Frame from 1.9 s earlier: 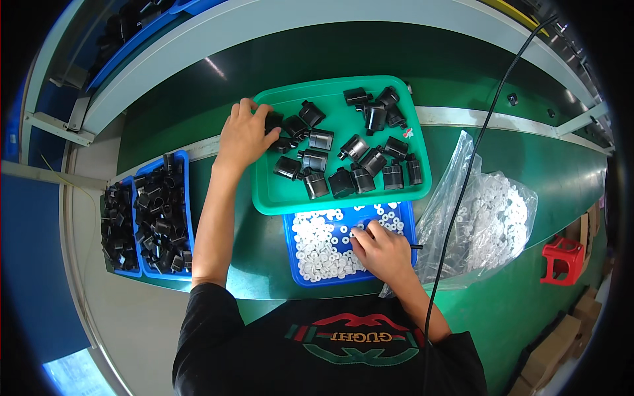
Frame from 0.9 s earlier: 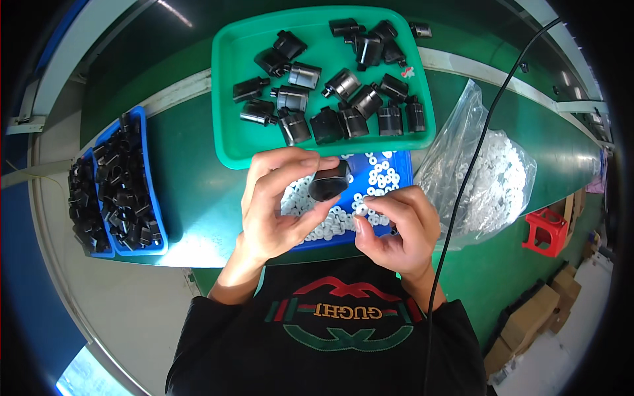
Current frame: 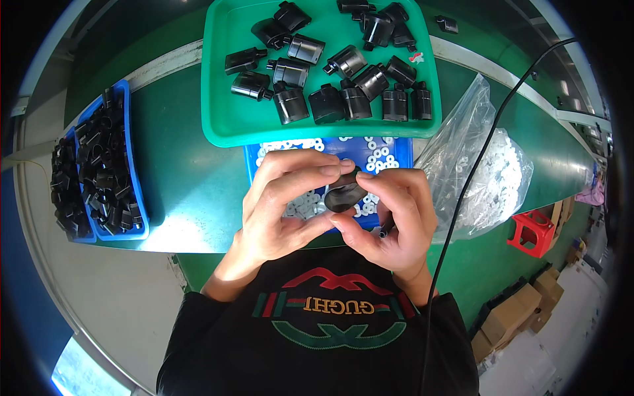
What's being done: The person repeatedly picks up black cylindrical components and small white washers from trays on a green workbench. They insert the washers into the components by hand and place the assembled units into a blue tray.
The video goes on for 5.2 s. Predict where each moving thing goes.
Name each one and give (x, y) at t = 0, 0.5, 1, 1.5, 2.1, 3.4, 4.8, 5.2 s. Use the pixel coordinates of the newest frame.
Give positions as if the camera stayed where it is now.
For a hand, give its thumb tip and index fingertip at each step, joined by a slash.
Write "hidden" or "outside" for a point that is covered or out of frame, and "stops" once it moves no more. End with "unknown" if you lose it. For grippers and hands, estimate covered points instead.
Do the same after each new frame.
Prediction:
black cylindrical component: (346, 192) (325, 216) (320, 218) (333, 226) (340, 235) (267, 212) (200, 12) hidden
black cylindrical component: (244, 59) (244, 59) (244, 59) (244, 59) (244, 59) (244, 59) (247, 56) (239, 74)
thin black pressing rod: (384, 230) (384, 240) (383, 256) (353, 230) (349, 237) hidden (418, 187) (419, 187)
small white washer: (340, 191) (343, 202) (319, 211) hidden hidden hidden hidden hidden
left hand: (344, 211)/(329, 170) (348, 226)/(352, 191) (335, 218)/(332, 202) (347, 240)/(345, 208) (354, 249)/(349, 214) (289, 213)/(273, 198) (246, 72)/(249, 44) (248, 86)/(245, 55)
right hand: (335, 215)/(361, 173) (385, 225)/(367, 209) (483, 325)/(475, 321) (375, 268)/(393, 271) (376, 270)/(397, 280) (369, 177)/(369, 164) (353, 180)/(357, 170) (359, 179)/(363, 176)

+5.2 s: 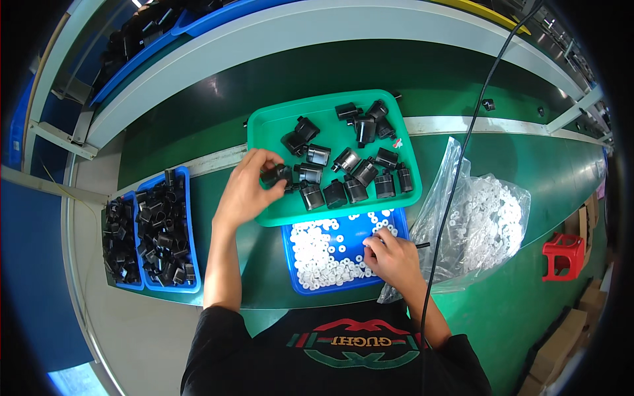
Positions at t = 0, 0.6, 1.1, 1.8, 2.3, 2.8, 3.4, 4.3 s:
black cylindrical component: (276, 176) (320, 255) (338, 260) (339, 268) (338, 270) (335, 272) (346, 274) (339, 270)
thin black pressing rod: (419, 246) (393, 271) (386, 286) (382, 283) (382, 289) (369, 281) (350, 267) (343, 270)
small white washer: hidden (369, 257) (351, 262) (344, 269) hidden hidden hidden hidden
left hand: (282, 183)/(278, 161) (320, 273)/(326, 249) (338, 281)/(339, 244) (307, 260)/(305, 254) (319, 283)/(336, 253) (346, 285)/(349, 265) (362, 282)/(357, 264) (365, 280)/(351, 263)
right hand: (371, 248)/(372, 244) (369, 262)/(367, 253) (352, 278)/(351, 269) (345, 286)/(350, 262) (346, 287)/(350, 262) (378, 290)/(373, 281) (372, 309)/(386, 301) (355, 285)/(374, 293)

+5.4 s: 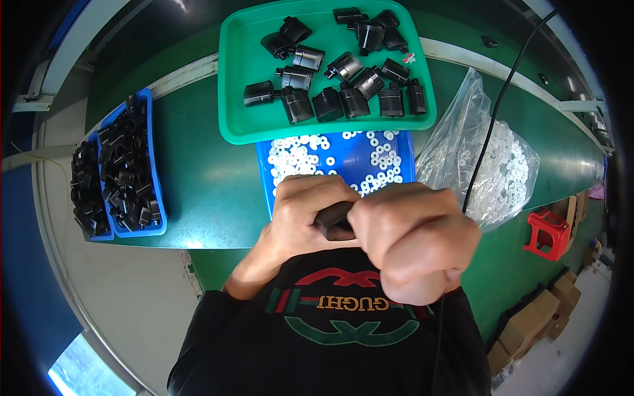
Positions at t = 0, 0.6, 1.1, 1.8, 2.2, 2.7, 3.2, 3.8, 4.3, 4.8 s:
black cylindrical component: (335, 221) (282, 196) (217, 98) (213, 12) outside stops
black cylindrical component: (296, 77) (296, 77) (296, 77) (296, 77) (296, 77) (302, 82) (289, 84) (325, 178) (335, 183) (334, 182)
thin black pressing rod: (346, 224) (427, 204) (428, 190) (427, 194) (429, 191) (428, 190) (428, 193) (395, 219) (387, 221) (378, 205)
small white washer: hidden (290, 199) (216, 136) hidden hidden hidden hidden hidden hidden hidden
left hand: (364, 230)/(355, 202) (309, 192)/(297, 187) (223, 141)/(228, 127) (223, 25)/(206, 17) (287, 84)/(287, 56) (307, 97)/(300, 70) (297, 103)/(290, 74) (325, 195)/(326, 159) (352, 214)/(339, 163) (342, 209)/(332, 161)
right hand: (375, 253)/(393, 272) (460, 275)/(468, 280) (366, 185)/(370, 180) (366, 185)/(373, 186) (369, 183)/(377, 182) (371, 182)/(379, 182) (373, 179)/(377, 170) (342, 216)/(355, 186) (327, 215)/(342, 173) (322, 207)/(344, 153)

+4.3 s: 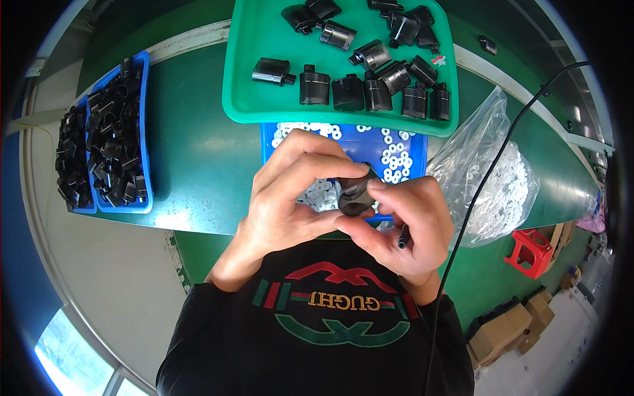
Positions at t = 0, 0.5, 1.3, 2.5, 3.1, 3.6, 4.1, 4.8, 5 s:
black cylindrical component: (358, 191) (356, 190) (367, 199) (348, 212) (344, 213) (304, 173) outside outside outside
thin black pressing rod: (404, 238) (395, 218) (395, 229) (377, 214) (363, 214) (411, 195) (428, 188) stops
small white washer: hidden hidden (351, 197) hidden hidden (296, 167) hidden hidden hidden
left hand: (362, 220)/(361, 166) (352, 214)/(354, 164) (316, 199)/(322, 136) (365, 223)/(355, 190) (367, 237)/(358, 191) (325, 188)/(306, 149) (214, 8)/outside (272, 79)/(280, 53) (273, 89)/(284, 57)
right hand: (338, 220)/(367, 181) (332, 210)/(369, 157) (343, 215)/(365, 164) (386, 277)/(425, 290) (397, 275)/(415, 279) (400, 184)/(397, 182) (378, 175)/(378, 155) (380, 174)/(385, 150) (381, 174)/(382, 152)

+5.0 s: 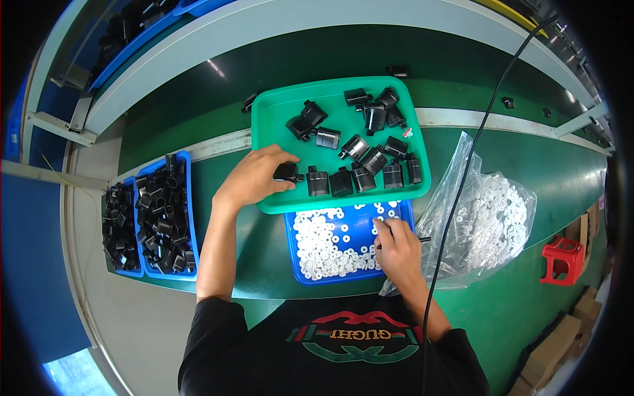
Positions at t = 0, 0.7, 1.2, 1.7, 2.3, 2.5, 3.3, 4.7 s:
black cylindrical component: (286, 172) (303, 225) (308, 246) (316, 251) (329, 257) (331, 260) (331, 261) (320, 229)
thin black pressing rod: (423, 240) (378, 257) (360, 277) (365, 278) (340, 255) (336, 257) hidden hidden
small white washer: hidden (352, 238) (314, 244) hidden hidden hidden hidden hidden
left hand: (289, 185)/(294, 159) (313, 248)/(310, 197) (317, 272)/(305, 235) (342, 268)/(331, 237) (361, 260)/(337, 244) (362, 264)/(337, 245) (366, 260)/(342, 247) (328, 243)/(329, 196)
right hand: (383, 238)/(379, 219) (357, 241)/(348, 233) (327, 264)/(320, 241) (333, 271)/(325, 238) (361, 293)/(392, 294) (354, 291)/(383, 293) (348, 284)/(371, 290) (386, 241)/(382, 233)

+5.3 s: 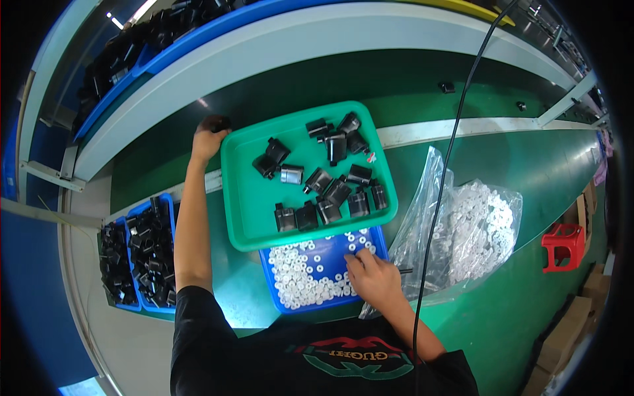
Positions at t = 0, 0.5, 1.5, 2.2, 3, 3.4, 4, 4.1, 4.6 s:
black cylindrical component: (218, 125) (238, 123) hidden hidden hidden hidden hidden hidden hidden
black cylindrical component: (266, 165) (266, 165) (304, 254) (308, 269) (312, 291) (311, 290) (297, 289) (296, 287) (304, 282)
thin black pressing rod: (404, 270) (406, 270) (359, 291) (345, 286) (349, 312) (348, 310) (330, 309) (320, 279) (295, 279)
small white washer: hidden hidden (331, 278) (311, 267) hidden hidden hidden hidden hidden
left hand: (229, 130)/(221, 117) (249, 168)/(261, 142) (310, 267)/(309, 244) (305, 281)/(304, 264) (282, 275)/(292, 263) (286, 281)/(302, 269) (309, 298)/(317, 277) (312, 292)/(311, 282) (315, 291)/(313, 278)
right hand: (355, 268)/(352, 258) (354, 266)/(349, 259) (332, 284)/(330, 274) (312, 284)/(315, 256) (322, 304)/(320, 285) (322, 303)/(317, 281) (313, 299)/(303, 278) (326, 307)/(320, 301) (316, 296)/(321, 306)

